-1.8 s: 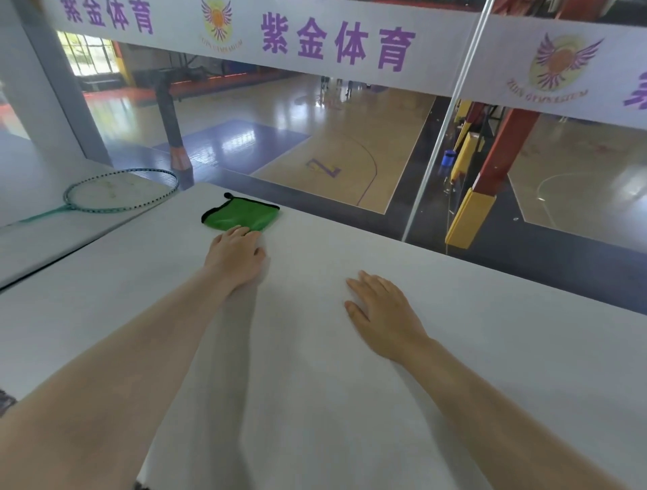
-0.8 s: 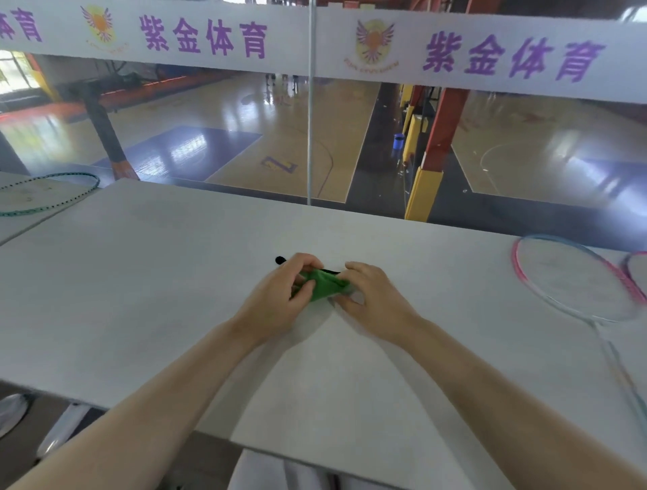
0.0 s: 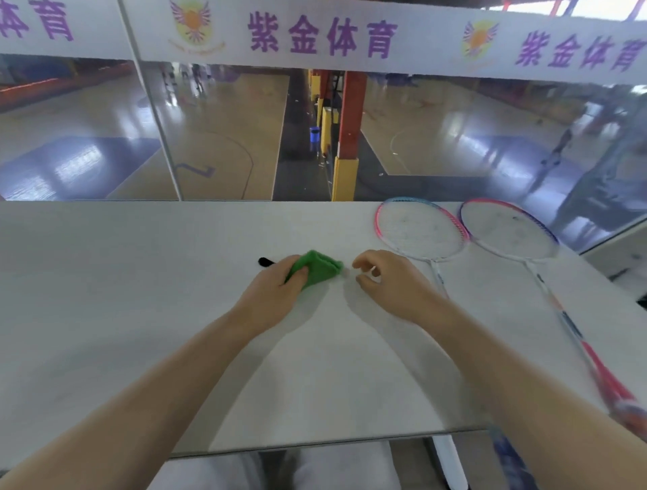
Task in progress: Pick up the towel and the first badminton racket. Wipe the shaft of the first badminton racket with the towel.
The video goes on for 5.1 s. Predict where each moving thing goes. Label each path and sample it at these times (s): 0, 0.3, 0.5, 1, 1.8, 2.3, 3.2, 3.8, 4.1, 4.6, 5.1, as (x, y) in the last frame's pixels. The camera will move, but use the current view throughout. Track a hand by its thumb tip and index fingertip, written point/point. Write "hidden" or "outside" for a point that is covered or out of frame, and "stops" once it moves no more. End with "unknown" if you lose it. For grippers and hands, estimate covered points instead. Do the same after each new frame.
green towel with black trim: (313, 268) (314, 265) (319, 267) (308, 267) (206, 264) (128, 270) (142, 249) (157, 232) (164, 245) (162, 248) (151, 251)
pink, blue and white badminton racket with blue-purple grip: (444, 287) (444, 287) (444, 287) (452, 305) (325, 269) (232, 253) (204, 240) (203, 254) (209, 260) (223, 255) (227, 251)
left hand: (304, 265)/(317, 268) (312, 251)/(323, 256) (319, 256)/(328, 265) (302, 249)/(313, 262) (186, 247)/(201, 246) (84, 270)/(119, 249) (118, 245)/(129, 236) (146, 217)/(156, 218) (152, 232)/(158, 235) (158, 234)/(158, 236) (154, 240)/(147, 243)
right hand: (359, 273)/(353, 265) (437, 298)/(444, 295) (456, 330)/(486, 342) (478, 355)/(490, 376) (355, 333)/(364, 355) (268, 297)/(279, 311) (247, 272)/(254, 285) (242, 285)/(252, 296) (255, 278)/(267, 291) (272, 271)/(283, 281) (277, 269)/(284, 278)

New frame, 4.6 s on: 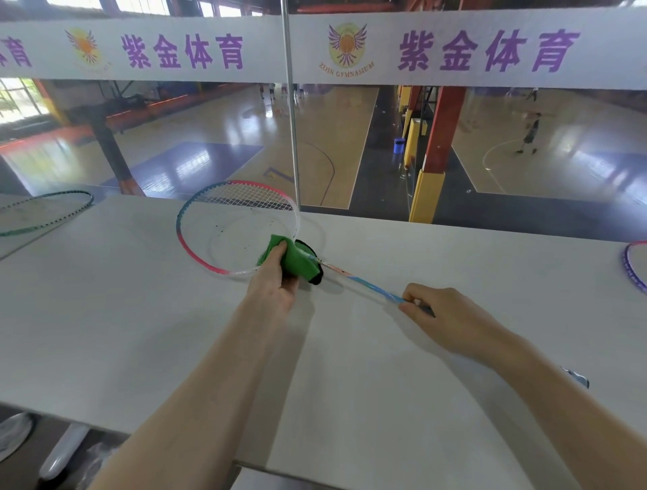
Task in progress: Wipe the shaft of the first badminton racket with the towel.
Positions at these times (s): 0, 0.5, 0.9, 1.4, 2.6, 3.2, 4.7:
green towel with black trim: (294, 259) (287, 261) (289, 260) (271, 266) (273, 272) (302, 265) (197, 278)
pink, blue and white badminton racket with blue-purple grip: (340, 271) (342, 266) (350, 263) (361, 255) (367, 254) (362, 255) (396, 285)
left hand: (291, 245)/(290, 246) (288, 250)/(282, 252) (288, 248)/(283, 249) (270, 250)/(266, 250) (272, 256)/(271, 252) (302, 251)/(295, 249) (205, 254)/(209, 270)
right hand: (403, 301)/(415, 314) (407, 298)/(414, 309) (416, 290)/(422, 306) (423, 288)/(435, 303) (421, 263)/(434, 280) (420, 264)/(431, 279) (449, 284)/(472, 305)

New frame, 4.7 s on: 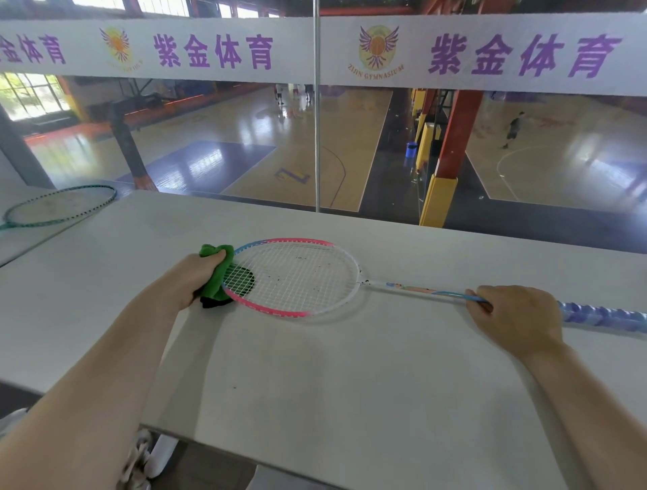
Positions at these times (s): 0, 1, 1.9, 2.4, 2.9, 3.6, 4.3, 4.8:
green towel with black trim: (218, 275) (233, 267) (265, 259) (300, 261) (330, 279) (348, 307) (341, 303) (334, 296)
pink, blue and white badminton racket with blue-purple grip: (419, 290) (420, 300) (418, 307) (418, 309) (417, 315) (421, 318) (412, 315) (410, 314)
left hand: (228, 252)/(230, 267) (246, 245)/(249, 257) (285, 244)/(285, 256) (320, 254)/(328, 254) (345, 278)/(342, 285) (376, 323)/(366, 320) (365, 307)/(356, 315) (360, 298)/(343, 301)
right hand: (475, 291)/(499, 314) (474, 285)/(483, 314) (472, 287)/(483, 318) (472, 286)/(484, 317) (472, 283)/(480, 310) (470, 287)/(483, 317) stops

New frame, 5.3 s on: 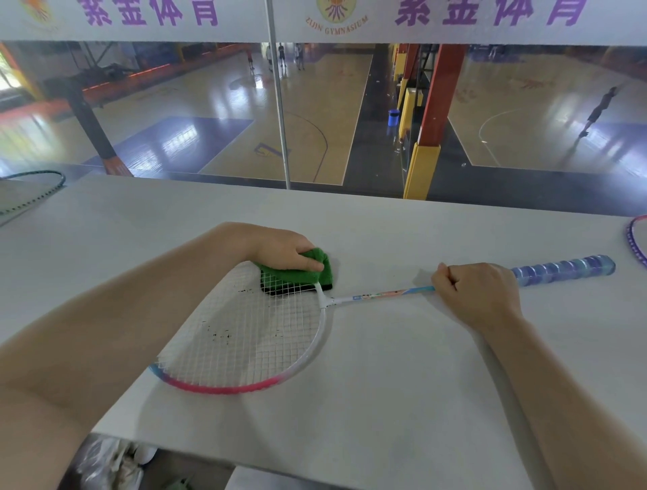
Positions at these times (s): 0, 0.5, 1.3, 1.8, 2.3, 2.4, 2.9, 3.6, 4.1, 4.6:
green towel with black trim: (296, 274) (247, 265) (177, 265) (224, 264) (313, 271) (319, 267) (321, 249) (309, 235) (325, 227) (309, 235)
pink, blue and white badminton racket with blue-purple grip: (385, 294) (393, 295) (400, 283) (393, 261) (367, 258) (360, 259) (336, 262) (322, 250) (342, 245) (329, 255)
left hand: (322, 266)/(305, 273) (276, 248)/(259, 263) (190, 223)/(202, 249) (198, 241)/(227, 228) (284, 265)/(303, 245) (291, 257)/(306, 239) (290, 221)/(315, 221) (282, 203)/(311, 195) (294, 209)/(319, 200) (286, 200)/(303, 200)
right hand: (444, 263)/(461, 297) (450, 262)/(463, 296) (465, 264)/(471, 293) (461, 264)/(468, 299) (429, 286)/(437, 308) (423, 286)/(432, 306) (393, 305)/(411, 326) (378, 303)/(389, 326) (393, 297)/(400, 320) (380, 301)/(394, 324)

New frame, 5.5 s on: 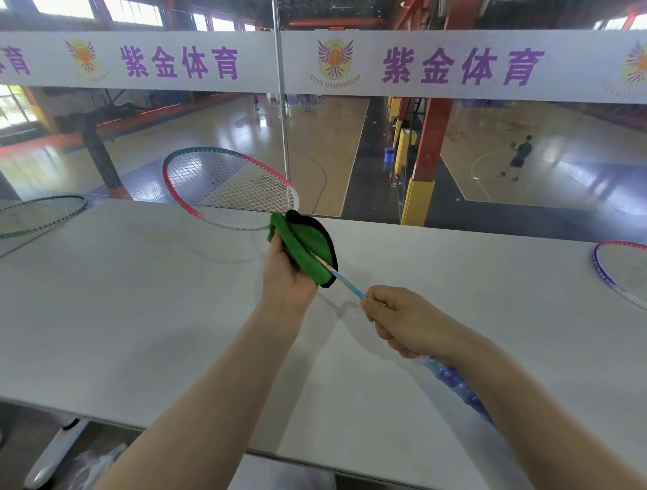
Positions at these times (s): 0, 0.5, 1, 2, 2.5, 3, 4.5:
green towel with black trim: (305, 248) (301, 256) (312, 263) (331, 287) (289, 256) (284, 253) (273, 241)
pink, blue and white badminton racket with blue-purple grip: (322, 263) (319, 270) (321, 273) (314, 276) (300, 270) (296, 266) (294, 258)
left hand: (287, 217)/(300, 216) (278, 226)/(294, 225) (303, 231)/(297, 247) (320, 257)/(330, 271) (275, 224)/(284, 232) (275, 226)/(269, 241) (250, 216)/(261, 207)
right hand: (366, 300)/(377, 319) (359, 304)/(370, 324) (358, 303)/(371, 324) (346, 307)/(362, 327) (351, 335)/(354, 356) (350, 323)/(366, 343) (355, 300)/(352, 325)

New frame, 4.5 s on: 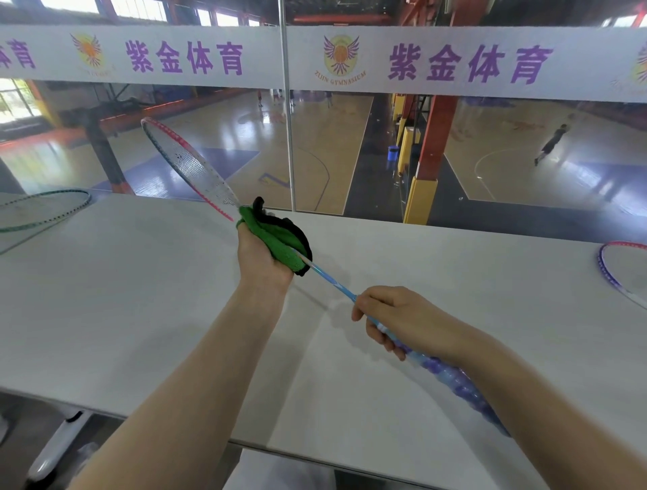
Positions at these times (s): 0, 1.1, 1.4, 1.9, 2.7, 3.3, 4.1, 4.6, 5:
green towel with black trim: (277, 237) (273, 234) (273, 232) (274, 236) (305, 271) (269, 247) (299, 269) (304, 298) (340, 325)
pink, blue and white badminton racket with blue-purple grip: (298, 255) (289, 247) (290, 245) (294, 252) (267, 235) (271, 249) (271, 229) (293, 236) (365, 265)
left hand: (254, 212)/(265, 203) (250, 210)/(264, 203) (248, 206)/(263, 200) (252, 210)/(265, 206) (284, 235)/(302, 232) (249, 219)/(261, 219) (284, 230)/(295, 238) (313, 254)/(307, 271) (361, 290)/(364, 307)
right hand: (359, 297)/(356, 323) (355, 306)/(372, 309) (361, 292)/(357, 320) (353, 303)/(367, 314) (335, 290)/(334, 320) (356, 318)/(369, 347) (323, 310)/(332, 341) (359, 276)/(356, 300) (387, 246)/(370, 263)

